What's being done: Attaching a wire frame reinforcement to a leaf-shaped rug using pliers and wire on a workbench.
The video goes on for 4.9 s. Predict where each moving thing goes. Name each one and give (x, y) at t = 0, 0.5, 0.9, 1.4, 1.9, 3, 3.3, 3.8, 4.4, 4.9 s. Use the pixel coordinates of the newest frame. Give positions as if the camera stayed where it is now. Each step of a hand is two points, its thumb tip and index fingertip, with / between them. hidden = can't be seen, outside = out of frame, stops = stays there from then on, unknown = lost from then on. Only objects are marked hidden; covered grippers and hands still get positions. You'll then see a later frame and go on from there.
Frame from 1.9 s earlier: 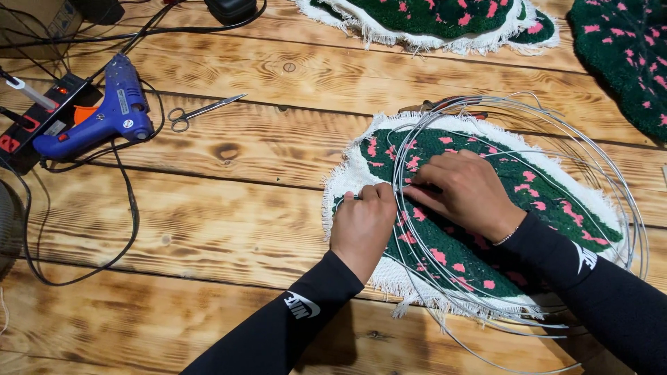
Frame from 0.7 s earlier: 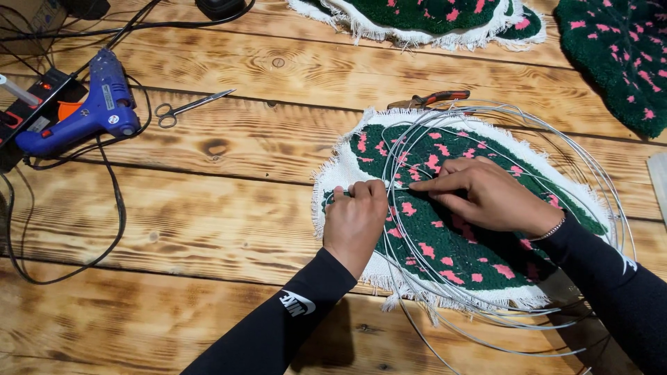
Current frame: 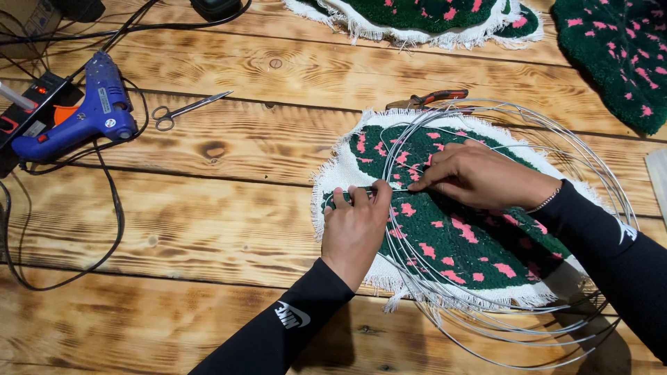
coil of silver wire: (509, 217) (506, 217) (503, 214) (504, 206) (503, 212) (505, 217) (512, 216) (507, 213) (509, 206) (509, 203)
pliers with red and black handles: (428, 101) (428, 101) (428, 101) (428, 101) (430, 104) (468, 10) (531, 116) (475, 196) (451, 183) (446, 181)
left hand: (370, 202)/(374, 185) (375, 216)/(397, 182) (376, 217)/(394, 183) (375, 220)/(398, 186) (374, 222)/(400, 187) (375, 225)/(402, 187) (378, 224)/(406, 187) stops
right hand: (437, 193)/(412, 191) (431, 188)/(426, 182) (423, 184)/(423, 182) (422, 187)/(423, 186) (443, 102)/(442, 98) (485, 31)/(489, 24) (521, 120)/(496, 134) (466, 203)/(483, 223) (456, 199)/(476, 204) (450, 200)/(469, 206)

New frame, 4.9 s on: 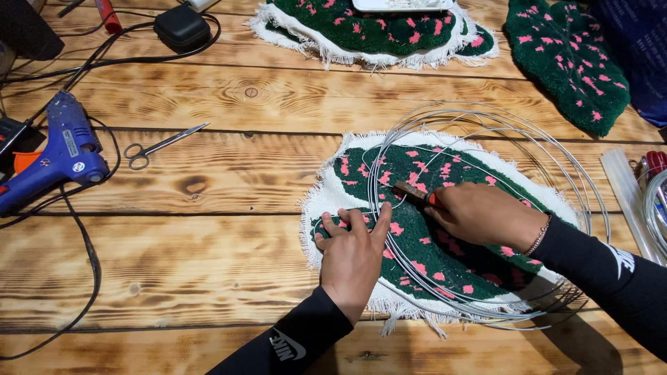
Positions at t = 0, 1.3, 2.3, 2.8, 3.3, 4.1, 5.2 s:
coil of silver wire: (483, 213) (485, 216) (485, 215) (485, 216) (485, 216) (488, 219) (472, 197)
pliers with red and black handles: (423, 196) (424, 199) (424, 200) (424, 200) (434, 206) (597, 156) (596, 179)
right hand: (428, 213)/(446, 216) (429, 217)/(445, 220) (428, 214)/(445, 220) (428, 214)/(446, 223) (444, 225)/(461, 232) (590, 168)/(605, 167) (519, 197)/(505, 181)

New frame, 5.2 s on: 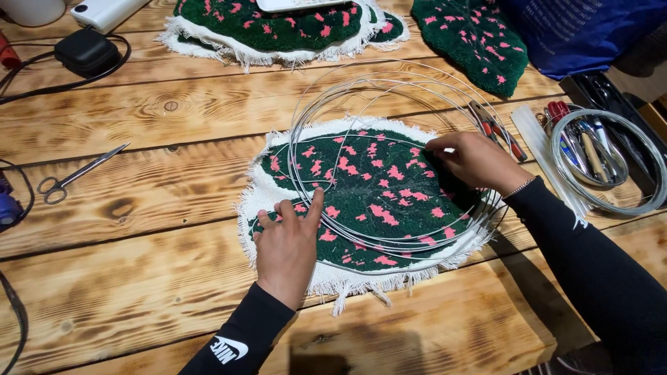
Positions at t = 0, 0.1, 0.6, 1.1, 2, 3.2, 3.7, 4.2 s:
coil of silver wire: (398, 167) (397, 164) (392, 160) (393, 152) (410, 152) (404, 154) (395, 150) (393, 149)
left hand: (299, 225)/(317, 190) (299, 225)/(316, 190) (295, 226)/(309, 184) (287, 230)/(284, 196) (298, 196)/(293, 197) (292, 193)/(290, 195) (291, 196)/(291, 199) (291, 200)/(287, 204)
right hand: (441, 159)/(428, 147) (437, 156)/(423, 145) (432, 154)/(422, 146) (431, 240)/(433, 223) (440, 225)/(456, 218) (461, 232)/(472, 199) (482, 196)/(480, 166) (508, 166)/(500, 161)

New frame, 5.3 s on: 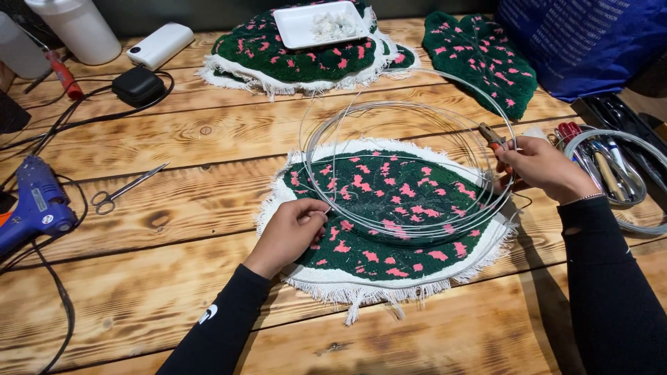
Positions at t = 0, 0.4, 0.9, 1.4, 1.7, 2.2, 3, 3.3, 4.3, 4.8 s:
coil of silver wire: (406, 167) (412, 138) (407, 141) (416, 144) (414, 148) (409, 149) (404, 160) stops
left hand: (322, 215)/(329, 211) (334, 213)/(330, 190) (335, 217)/(334, 191) (322, 216)/(325, 207) (307, 202)/(301, 188) (288, 181)/(282, 169) (284, 177)/(284, 175) (282, 184)/(283, 178) (291, 189)/(282, 178) (304, 196)/(289, 182)
right hand: (497, 151)/(496, 161) (507, 142)/(501, 142) (508, 135)/(498, 134) (510, 129)/(501, 133) (504, 136)/(496, 141) (500, 138)/(490, 143) (492, 147)/(485, 150) stops

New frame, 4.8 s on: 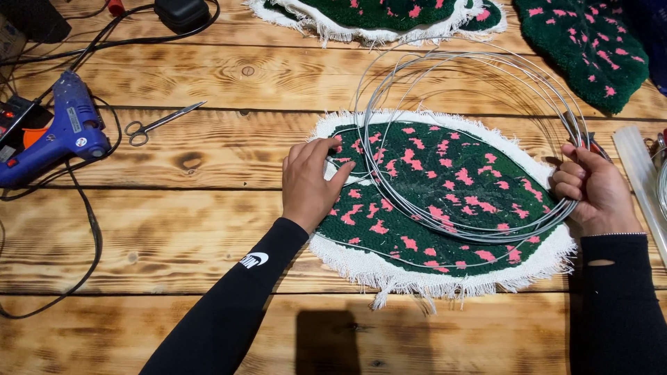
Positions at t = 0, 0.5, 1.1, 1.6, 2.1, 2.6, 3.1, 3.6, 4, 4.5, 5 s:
coil of silver wire: (474, 146) (481, 154) (482, 167) (481, 173) (480, 175) (479, 174) (479, 173) (475, 172) stops
left hand: (352, 165)/(338, 147) (356, 164)/(339, 153) (365, 176)/(341, 155) (364, 172)/(344, 157) (355, 164)/(343, 152) (369, 182)/(349, 152) (367, 181)/(346, 153) (358, 172)/(346, 152) (340, 159)/(344, 152) (330, 148)/(336, 151) (317, 143)/(329, 150)
right hand: (580, 146)/(569, 150) (596, 147)/(590, 146) (598, 170)/(580, 171) (574, 210)/(575, 194) (567, 214)/(571, 205) (570, 212)/(606, 188) (396, 173)/(392, 149) (390, 181)/(387, 156) (390, 176)/(392, 165) stops

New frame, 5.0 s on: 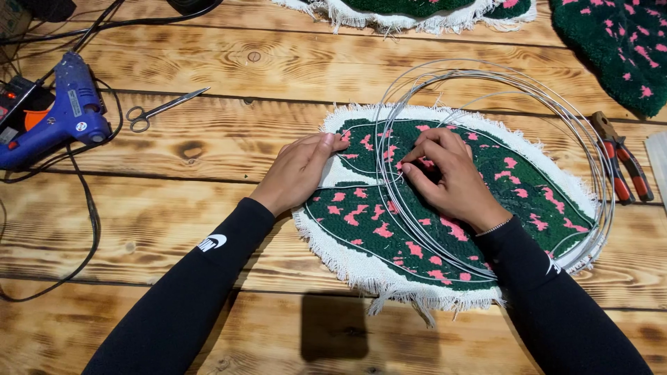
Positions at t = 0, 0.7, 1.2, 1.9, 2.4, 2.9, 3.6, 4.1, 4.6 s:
pliers with red and black handles: (617, 155) (617, 155) (617, 155) (617, 155) (617, 155) (617, 155) (617, 155) outside (474, 189)
left hand: (330, 139)/(342, 146) (347, 160)/(345, 146) (334, 156)/(344, 144) (348, 166)/(348, 145) (408, 176)/(398, 175) (405, 179)/(393, 184) (407, 180)/(396, 183) (407, 179)/(397, 182) (409, 176)/(401, 177)
right hand: (407, 172)/(410, 163) (409, 174)/(411, 169) (410, 175)/(411, 170) (411, 178)/(409, 168) (411, 175)/(411, 163) (598, 96)/(601, 80) (648, 156)/(647, 154) outside (481, 212)/(466, 215)

